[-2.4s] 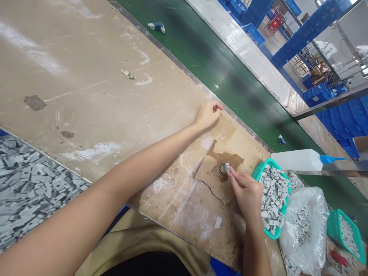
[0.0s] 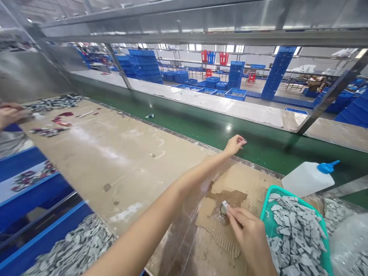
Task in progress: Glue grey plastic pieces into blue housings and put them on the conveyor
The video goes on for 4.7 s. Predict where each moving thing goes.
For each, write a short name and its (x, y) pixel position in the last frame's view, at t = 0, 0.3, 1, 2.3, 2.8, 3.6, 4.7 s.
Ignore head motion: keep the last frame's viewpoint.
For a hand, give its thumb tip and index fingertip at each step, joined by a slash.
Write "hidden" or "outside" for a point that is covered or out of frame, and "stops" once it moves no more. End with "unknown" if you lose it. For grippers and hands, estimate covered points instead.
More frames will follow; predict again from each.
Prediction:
small grey plastic piece: (225, 205) (228, 204) (228, 204) (210, 197) (216, 166) hidden hidden
dark blue plastic housing: (242, 143) (219, 172) (226, 208) (209, 190) (220, 164) (224, 142) (277, 164)
left hand: (245, 143)/(245, 143) (224, 169)/(222, 172) (224, 213)/(227, 205) (209, 194)/(214, 183) (215, 160)/(217, 155) (223, 146)/(221, 138) (212, 159)/(212, 157)
right hand: (231, 213)/(223, 209) (233, 211)/(227, 206) (235, 213)/(228, 206) (244, 209)/(241, 193) (300, 213)/(291, 201) (284, 215)/(275, 207) (274, 201)/(272, 196)

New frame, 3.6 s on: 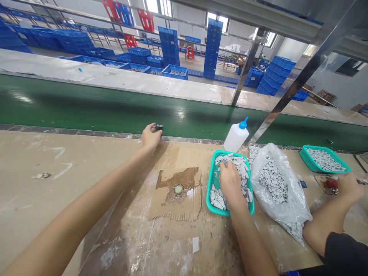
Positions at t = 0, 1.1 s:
dark blue plastic housing: (159, 127) (210, 134)
left hand: (165, 133)/(161, 124) (150, 150)/(150, 147)
right hand: (225, 171)/(219, 168) (211, 164)/(212, 161)

